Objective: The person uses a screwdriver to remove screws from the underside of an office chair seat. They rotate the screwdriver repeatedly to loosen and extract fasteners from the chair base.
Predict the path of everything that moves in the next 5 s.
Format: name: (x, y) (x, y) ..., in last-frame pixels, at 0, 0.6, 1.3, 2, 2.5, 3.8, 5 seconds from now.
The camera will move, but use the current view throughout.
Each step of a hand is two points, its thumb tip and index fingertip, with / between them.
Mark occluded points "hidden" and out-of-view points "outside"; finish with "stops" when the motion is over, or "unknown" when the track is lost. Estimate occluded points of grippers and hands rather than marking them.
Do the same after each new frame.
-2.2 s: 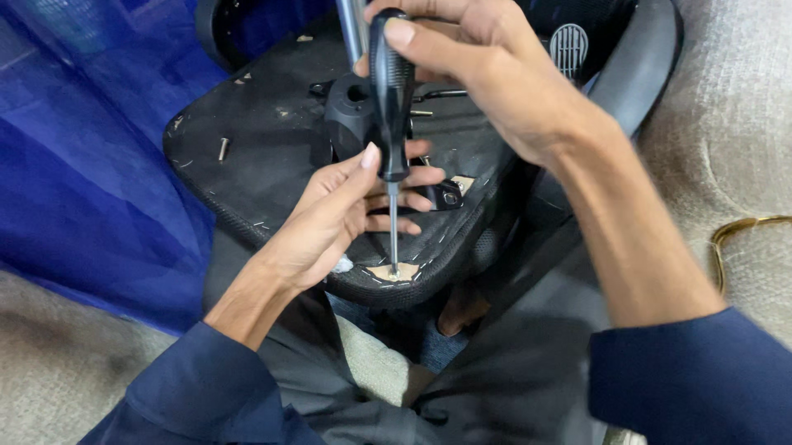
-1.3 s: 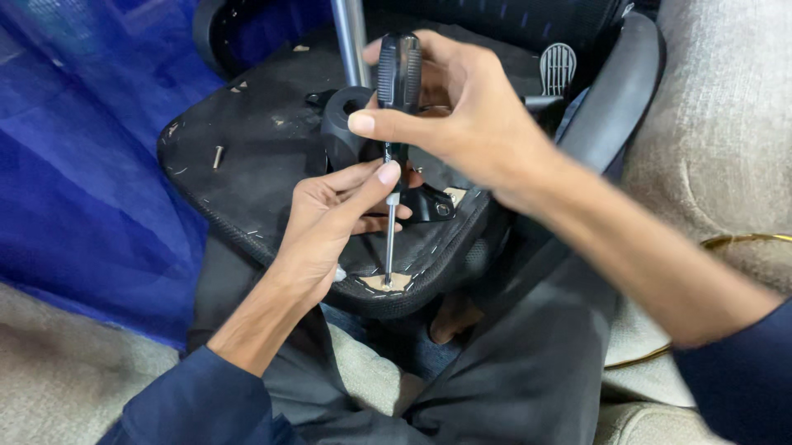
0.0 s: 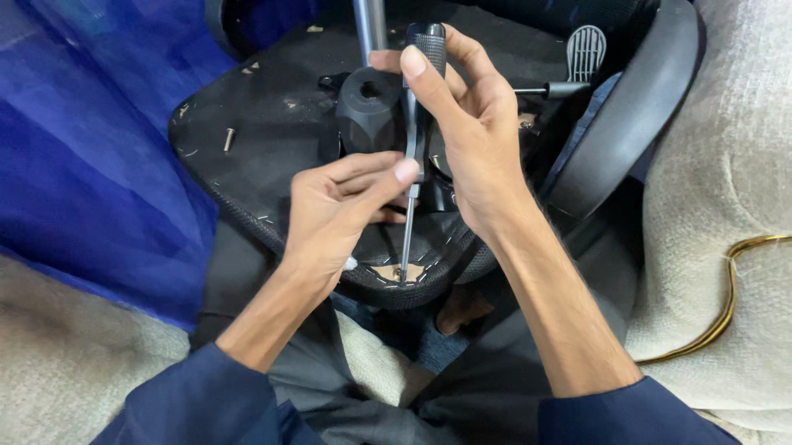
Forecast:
black-handled screwdriver: (417, 136) (419, 133) (416, 127) (403, 114) (401, 129) (385, 127) (383, 130)
black office chair: (365, 148) (367, 148) (363, 162) stops
left hand: (404, 174)/(408, 161) (410, 115)/(373, 54) (363, 152)/(350, 89) (376, 198)/(382, 177) (395, 186)/(418, 172) (390, 185)/(420, 182) (397, 173)/(392, 155)
right hand: (414, 67)/(412, 31) (427, 55)/(410, 39) (423, 45)/(399, 25) (406, 27)/outside (403, 43)/(388, 9) (386, 36)/(364, 0) (362, 36)/(346, 8)

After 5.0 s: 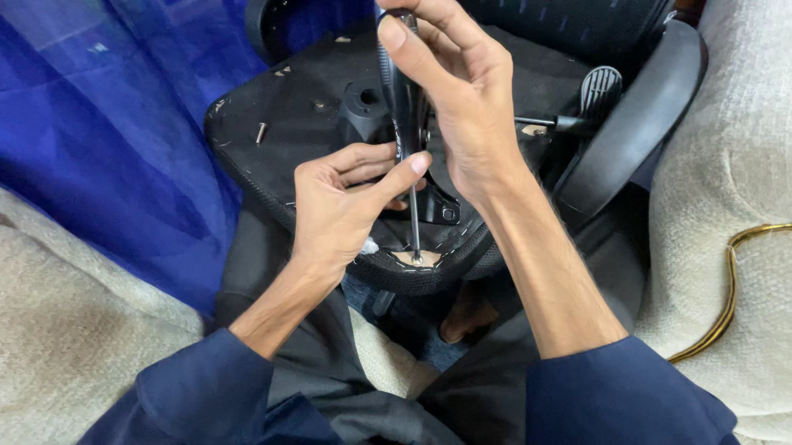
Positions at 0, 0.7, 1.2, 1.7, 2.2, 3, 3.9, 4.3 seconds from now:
left hand: (415, 165)/(411, 151) (419, 168)/(413, 152) (409, 155)/(410, 150) (422, 155)/(426, 141) (409, 152)/(436, 142) (414, 174)/(418, 154) (395, 148)/(434, 165) (417, 168)/(424, 157)
right hand: (394, 36)/(381, 12) (404, 29)/(389, 15) (404, 33)/(392, 17) (440, 20)/(391, 16) (438, 23)/(401, 8) (415, 30)/(394, 23) (427, 32)/(391, 9) (423, 24)/(393, 20)

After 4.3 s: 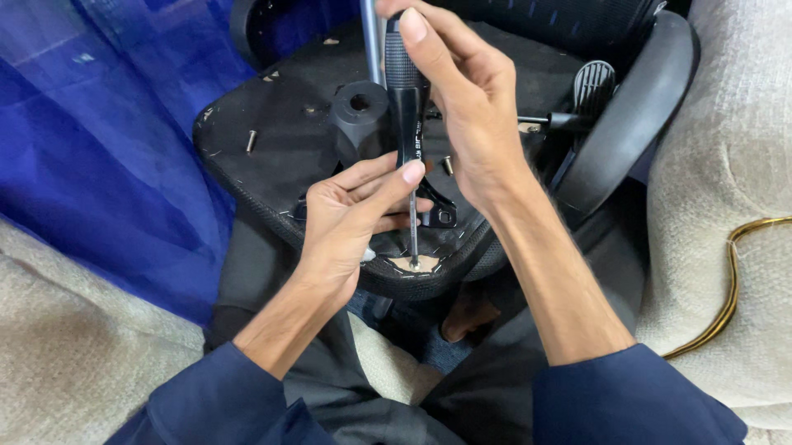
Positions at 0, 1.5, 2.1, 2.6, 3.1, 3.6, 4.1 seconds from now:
left hand: (411, 172)/(418, 160) (397, 157)/(431, 163) (398, 162)/(425, 156) (395, 160)/(427, 167) (393, 155)/(432, 168) (396, 161)/(430, 166) (388, 160)/(427, 171)
right hand: (413, 27)/(382, 24) (435, 24)/(394, 19) (436, 19)/(406, 34) (437, 25)/(401, 20) (431, 41)/(396, 29) (432, 25)/(397, 23) (425, 34)/(390, 24)

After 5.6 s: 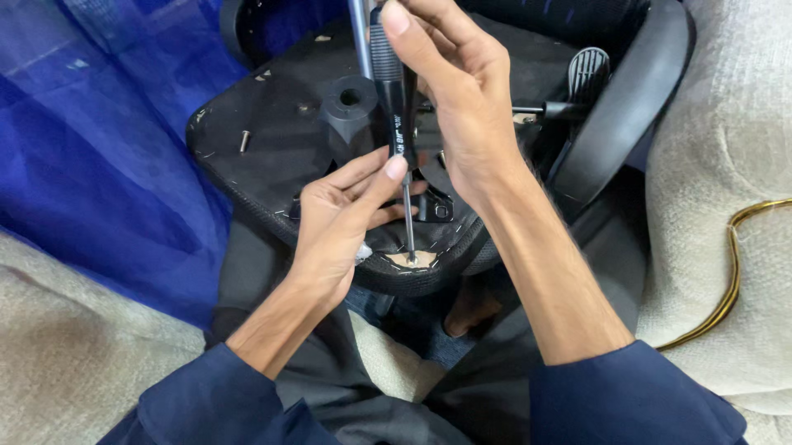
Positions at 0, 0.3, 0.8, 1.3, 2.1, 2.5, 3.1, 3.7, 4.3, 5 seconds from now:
left hand: (398, 163)/(409, 147) (385, 156)/(416, 155) (388, 155)/(422, 156) (378, 151)/(422, 156) (389, 155)/(414, 150) (385, 155)/(426, 161) (387, 151)/(426, 160) (390, 153)/(428, 164) (390, 154)/(424, 154) (399, 161)/(418, 155)
right hand: (401, 23)/(378, 3) (416, 15)/(370, 9) (409, 29)/(375, 24) (408, 29)/(381, 24) (414, 12)/(374, 14) (415, 13)/(381, 13) (423, 14)/outside (414, 22)/(387, 9) (416, 17)/(376, 18) (421, 22)/(381, 38)

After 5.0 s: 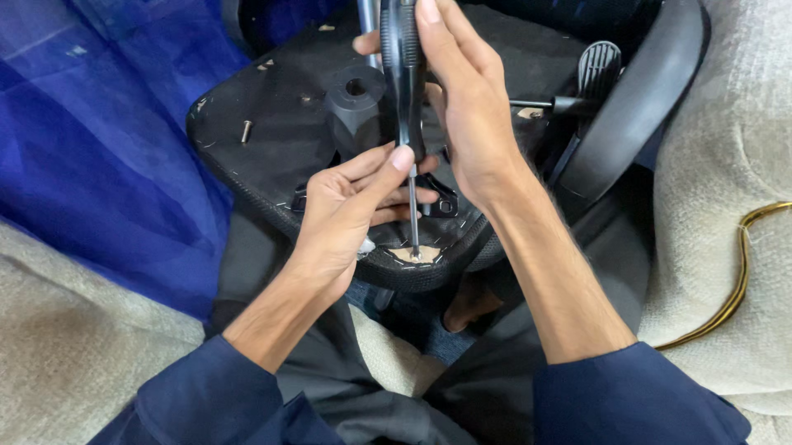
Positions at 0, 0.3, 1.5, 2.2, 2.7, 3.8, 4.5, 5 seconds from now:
left hand: (403, 156)/(422, 151) (405, 155)/(425, 152) (406, 151)/(422, 143) (393, 145)/(431, 152) (415, 162)/(421, 147) (415, 161)/(427, 155) (389, 143)/(432, 159) (405, 141)/(432, 144)
right hand: (429, 14)/(387, 30) (408, 22)/outside (392, 50)/(409, 9) (423, 46)/(418, 10) (402, 36)/(392, 2) (408, 29)/(391, 5) (423, 34)/(399, 43) (417, 42)/(416, 25)

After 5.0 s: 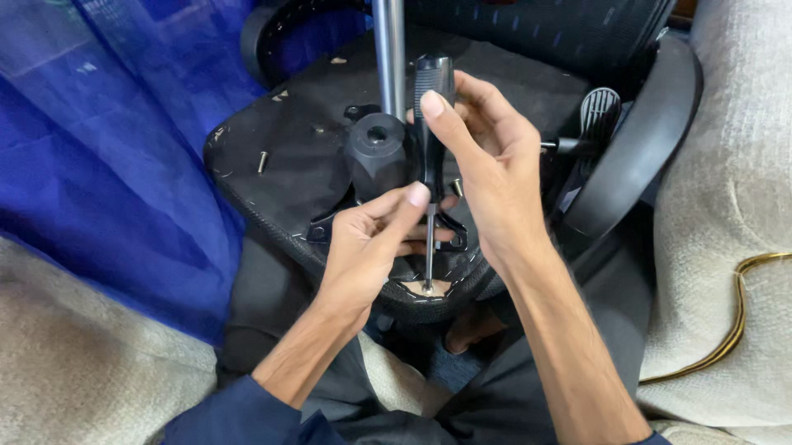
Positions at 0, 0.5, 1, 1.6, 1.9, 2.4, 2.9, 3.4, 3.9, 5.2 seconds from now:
left hand: (421, 189)/(445, 187) (431, 201)/(445, 193) (431, 198)/(449, 197) (430, 207)/(438, 194) (417, 201)/(445, 196) (425, 208)/(444, 187) (426, 211)/(440, 194) (428, 209)/(440, 192) (437, 213)/(449, 204) (420, 206)/(437, 194)
right hand: (437, 107)/(433, 82) (427, 92)/(416, 78) (446, 89)/(403, 89) (455, 102)/(413, 100) (458, 96)/(414, 104) (452, 110)/(447, 92) (452, 111)/(435, 89) (449, 107)/(427, 102) (453, 101)/(414, 115) (465, 112)/(422, 101)

